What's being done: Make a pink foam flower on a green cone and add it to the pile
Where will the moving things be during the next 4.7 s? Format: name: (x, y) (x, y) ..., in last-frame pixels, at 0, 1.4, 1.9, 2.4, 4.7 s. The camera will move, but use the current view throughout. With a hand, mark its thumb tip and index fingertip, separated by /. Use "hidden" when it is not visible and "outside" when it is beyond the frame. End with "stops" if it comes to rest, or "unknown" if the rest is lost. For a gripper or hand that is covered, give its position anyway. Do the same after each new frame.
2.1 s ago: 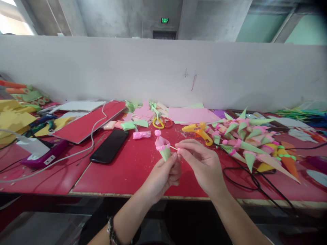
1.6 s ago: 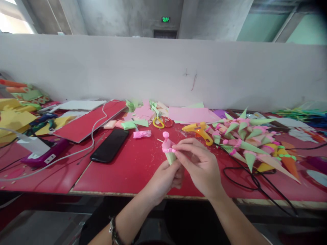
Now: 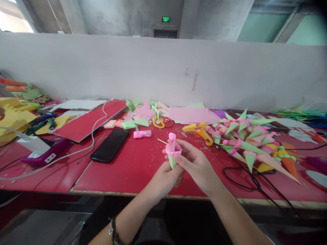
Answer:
pink foam flower on a green cone: (173, 150) (180, 175) (176, 183) (183, 165) hidden
right hand: (173, 155)/(169, 143) (163, 185)/(160, 163) (159, 186)/(157, 167) (166, 171)/(164, 159) (244, 136)/(238, 131)

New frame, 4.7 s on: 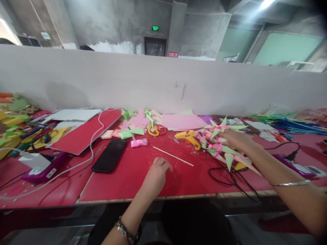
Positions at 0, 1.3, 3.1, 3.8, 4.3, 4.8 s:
left hand: (161, 171)/(172, 172) (166, 172)/(172, 176) (164, 161)/(169, 164) (168, 126)/(165, 123) (167, 125)/(163, 123) (167, 118)/(164, 117)
right hand: (224, 141)/(219, 137) (217, 128)/(217, 131) (170, 183)/(166, 170) (162, 188)/(161, 167) stops

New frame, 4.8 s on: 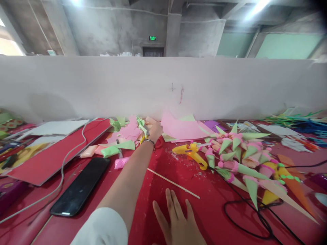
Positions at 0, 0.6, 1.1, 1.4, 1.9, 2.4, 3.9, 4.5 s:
pink foam sheet: (184, 129) (141, 115) (163, 234) (153, 224) (132, 236) (121, 228) (155, 192) (156, 193)
left hand: (163, 127)/(160, 125) (101, 121)/(102, 126) outside outside outside (107, 242)/(118, 241) (132, 202)/(136, 209) (132, 199)/(136, 209)
right hand: (151, 244)/(152, 202) (160, 226)/(157, 196) (227, 238)/(210, 218) (238, 216)/(201, 197) outside/(155, 222) outside (163, 205)/(165, 194) (162, 210)/(165, 196)

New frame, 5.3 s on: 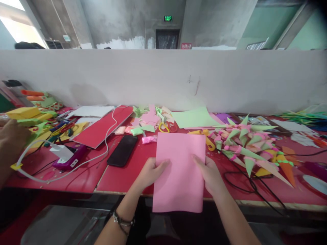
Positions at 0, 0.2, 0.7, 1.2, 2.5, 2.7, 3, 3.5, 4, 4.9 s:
pink foam sheet: (179, 171) (179, 171) (179, 169) (179, 177) (180, 220) (188, 230) (201, 230) (198, 223) (187, 224) (170, 205)
left hand: (169, 161)/(166, 172) (170, 161)/(169, 169) (171, 163)/(173, 167) (171, 165)/(172, 166) (170, 172)/(164, 171) (166, 174)/(161, 177) (157, 176)/(150, 185) (169, 184)/(159, 189) (165, 183)/(149, 190) (153, 171)/(140, 177)
right hand: (191, 156)/(187, 156) (190, 156)/(187, 156) (191, 156)/(189, 155) (199, 153)/(200, 164) (166, 172)/(168, 181) (168, 180)/(177, 188) (178, 185)/(193, 189) (175, 183)/(183, 192) (182, 178)/(187, 182) (178, 167)/(179, 174)

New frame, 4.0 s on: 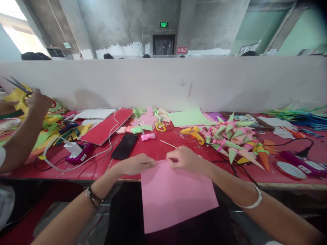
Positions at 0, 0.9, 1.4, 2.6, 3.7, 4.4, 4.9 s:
pink foam sheet: (175, 193) (163, 183) (161, 183) (169, 180) (165, 170) (170, 158) (160, 146)
left hand: (159, 165)/(147, 171) (150, 158)/(140, 164) (162, 155)/(160, 159) (165, 157)/(158, 164) (134, 147)/(133, 153) (154, 151)/(162, 156) (164, 147)/(165, 144)
right hand: (173, 162)/(177, 165) (171, 156)/(172, 162) (167, 154)/(170, 161) (170, 157)/(170, 161) (181, 154)/(181, 160) (187, 142)/(182, 145) (161, 160)/(164, 144)

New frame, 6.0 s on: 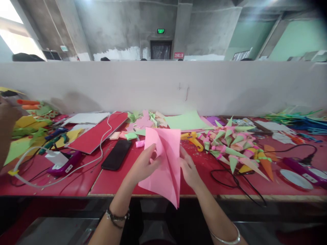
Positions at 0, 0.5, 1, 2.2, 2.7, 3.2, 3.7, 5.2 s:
pink foam sheet: (165, 163) (149, 167) (152, 174) (148, 177) (147, 180) (149, 177) (153, 169) (178, 151)
left hand: (161, 157)/(161, 158) (124, 143)/(116, 127) (150, 133)/(143, 143) (136, 138)/(132, 145) (120, 146)/(116, 152) (112, 146)/(111, 152) (113, 159)/(116, 158) unknown
right hand: (176, 157)/(170, 147) (177, 150)/(172, 149) (179, 150)/(173, 149) (181, 150)/(186, 161) (181, 150)/(186, 161) (174, 155)/(172, 155) (181, 150)/(177, 150) (195, 145)/(188, 149)

